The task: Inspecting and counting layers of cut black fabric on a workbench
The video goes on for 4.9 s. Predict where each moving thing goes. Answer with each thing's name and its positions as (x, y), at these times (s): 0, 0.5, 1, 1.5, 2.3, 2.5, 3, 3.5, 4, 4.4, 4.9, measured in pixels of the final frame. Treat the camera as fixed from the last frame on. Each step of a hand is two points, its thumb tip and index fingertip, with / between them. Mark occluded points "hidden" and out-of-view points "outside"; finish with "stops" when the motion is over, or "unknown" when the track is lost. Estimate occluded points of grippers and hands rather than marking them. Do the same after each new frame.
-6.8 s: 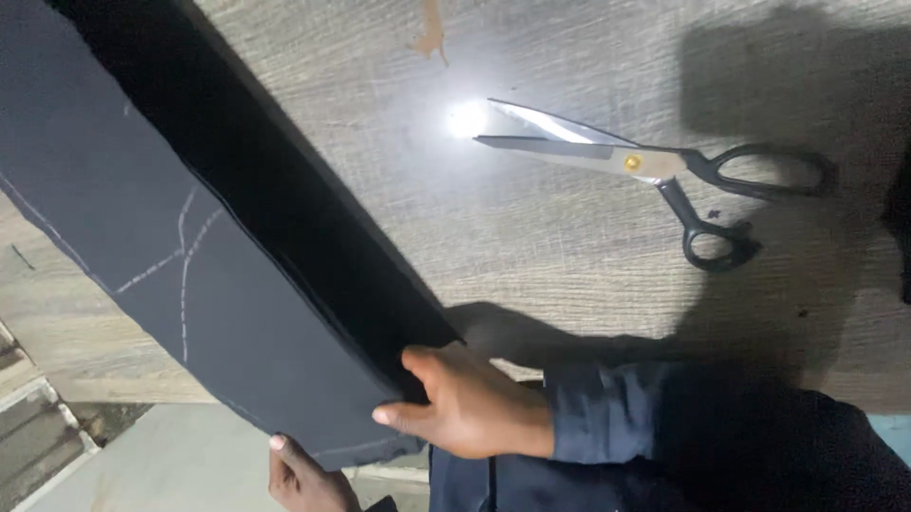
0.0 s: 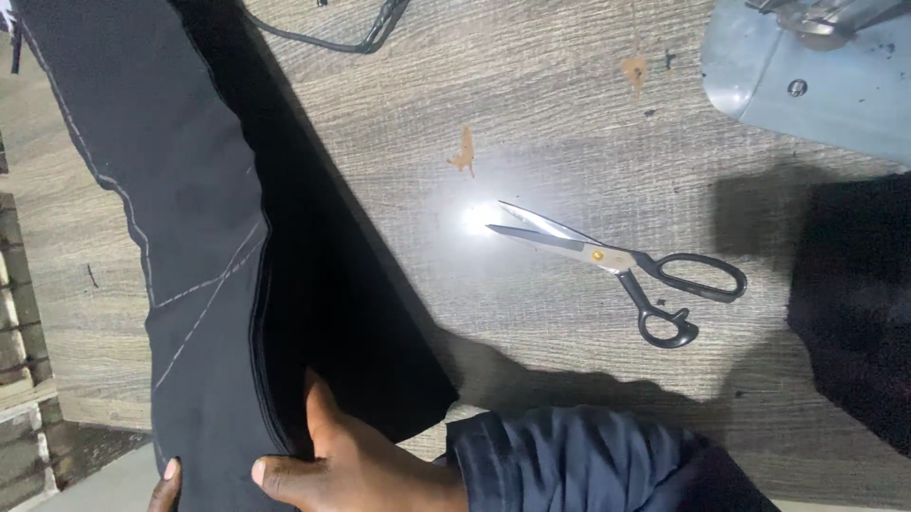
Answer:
stack of chalk-marked black fabric: (245, 235) (246, 237) (268, 249) (273, 254) (278, 259) (279, 257) (280, 262) (288, 255) (301, 250) (300, 261) (290, 286)
right hand: (261, 462)/(270, 376) (292, 434)/(301, 349) (331, 412)/(331, 345) (355, 399)/(353, 341) (385, 381)/(384, 337) (386, 387)/(384, 357) (394, 403)/(440, 401) (436, 393)/(458, 408) (442, 429)/(440, 439) (455, 452)/(412, 443) (427, 461)/(409, 458)

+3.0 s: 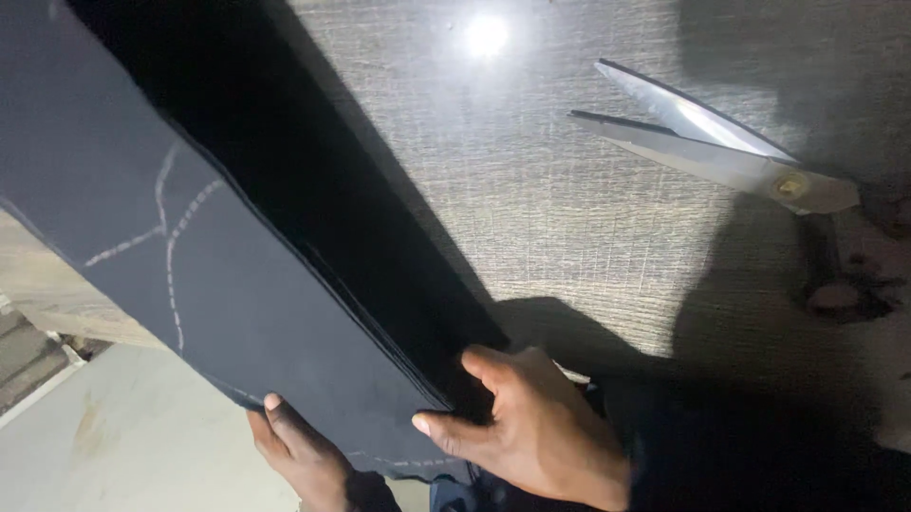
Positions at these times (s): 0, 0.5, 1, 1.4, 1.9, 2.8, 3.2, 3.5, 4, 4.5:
stack of chalk-marked black fabric: (192, 192) (195, 196) (203, 213) (187, 289) (171, 376) (142, 352) (154, 343) (191, 313) (163, 195) (160, 180)
left hand: (268, 402)/(273, 377) (278, 422)/(240, 409) (493, 479)/(372, 464) (461, 506)/outside outside/(344, 507) outside/(349, 511) (469, 506)/(406, 504) outside/(440, 496) (337, 441)/(237, 390) (323, 416)/(226, 368)
right hand: (418, 414)/(485, 408) (479, 402)/(511, 420) (489, 441)/(486, 451) (505, 460)/(449, 460) (472, 490)/(448, 482) (486, 445)/(560, 482) outside (485, 489)/(549, 508) (467, 354)/(449, 345) (450, 357)/(432, 336)

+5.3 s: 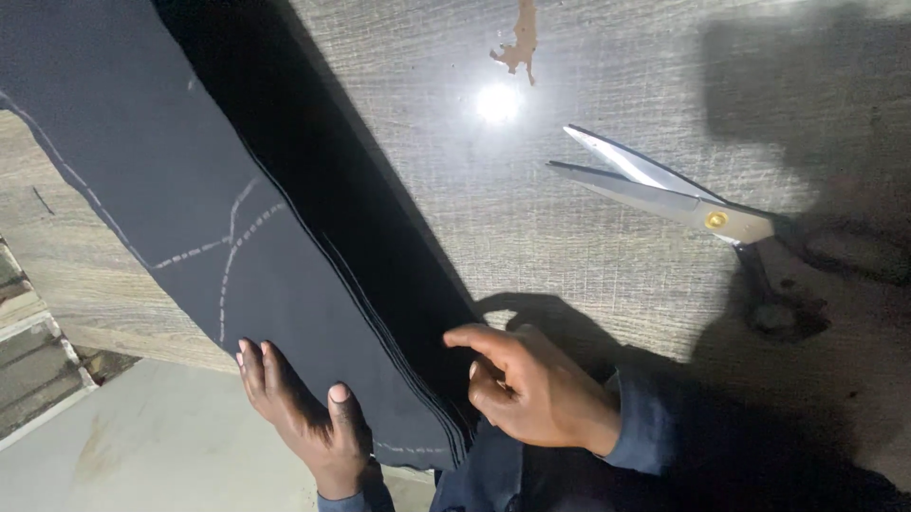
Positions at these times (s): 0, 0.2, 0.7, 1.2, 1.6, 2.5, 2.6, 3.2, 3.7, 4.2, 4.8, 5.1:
stack of chalk-marked black fabric: (245, 199) (238, 205) (232, 219) (236, 207) (235, 207) (207, 186) (195, 196) (194, 211) (169, 234) (211, 204) (239, 193) (245, 195)
left hand: (338, 390)/(264, 348) (337, 395)/(264, 352) (335, 412)/(269, 369) (340, 412)/(273, 370) (340, 410)/(273, 370) (314, 476)/(370, 436) (305, 490)/(366, 419) (291, 451)/(312, 413) (274, 489)/(288, 427) outside/(281, 443) (276, 496)/(288, 428) (275, 507)/(281, 435)
right hand: (479, 379)/(441, 346) (450, 404)/(496, 400) (457, 420)/(450, 423) (456, 361)/(457, 343) (445, 393)/(444, 393) (346, 480)/(374, 352) (314, 508)/(346, 360) outside/(336, 390) outside/(297, 445) outside/(375, 365) (385, 483)/(380, 364) (396, 468)/(412, 337)

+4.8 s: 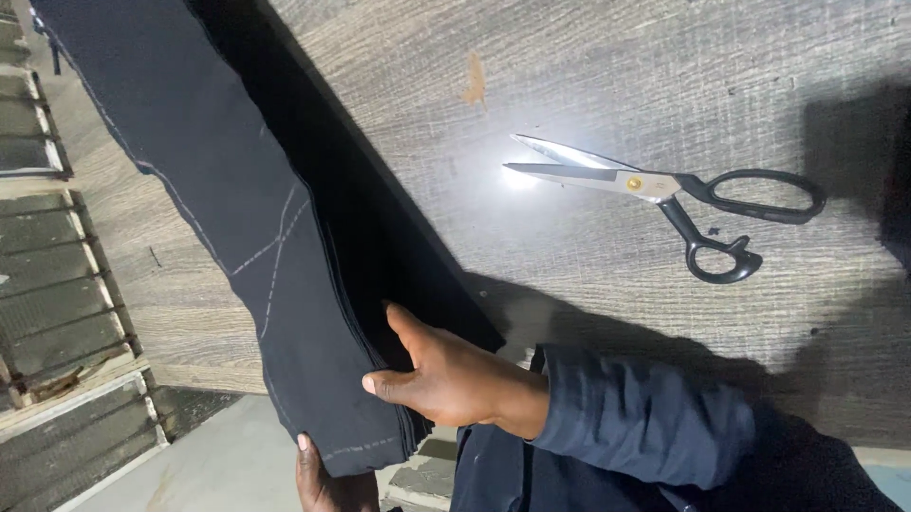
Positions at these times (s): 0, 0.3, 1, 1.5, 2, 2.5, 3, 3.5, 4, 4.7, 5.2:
stack of chalk-marked black fabric: (282, 199) (286, 202) (288, 211) (293, 212) (294, 220) (303, 220) (302, 221) (296, 228) (297, 228) (290, 216) (259, 218)
left hand: (301, 440)/(315, 400) (299, 445)/(309, 404) (316, 433)/(322, 391) (334, 414)/(341, 382) (332, 404)/(347, 391) (329, 417)/(332, 414) (337, 404)/(347, 396) (336, 417)/(331, 400) (339, 413)/(334, 396) (332, 411)/(346, 396) (316, 466)/(332, 416)
right hand: (368, 379)/(373, 312) (379, 376)/(402, 304) (394, 361)/(419, 299) (400, 354)/(417, 295) (413, 352)/(445, 327) (438, 359)/(485, 358) (441, 357)/(494, 361) (432, 360)/(461, 312) (431, 364)/(467, 336) (394, 385)/(437, 369) (321, 455)/(387, 445)

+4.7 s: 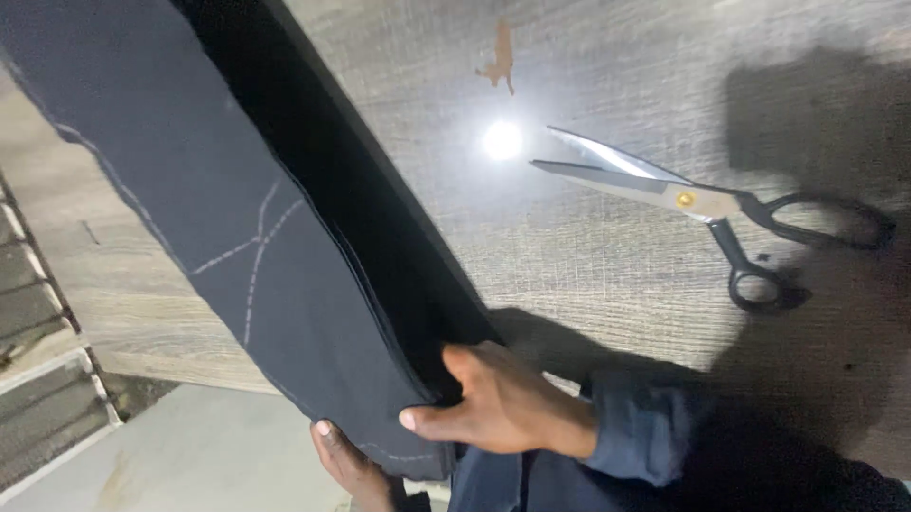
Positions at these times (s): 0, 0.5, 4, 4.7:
stack of chalk-marked black fabric: (268, 199) (231, 212) (264, 197) (269, 207)
left hand: (319, 428)/(334, 403) (302, 489)/(318, 428) (323, 448)/(331, 410) (323, 434)/(343, 404)
right hand: (404, 419)/(451, 395) outside/(406, 511) (417, 395)/(486, 390) (430, 393)/(498, 383)

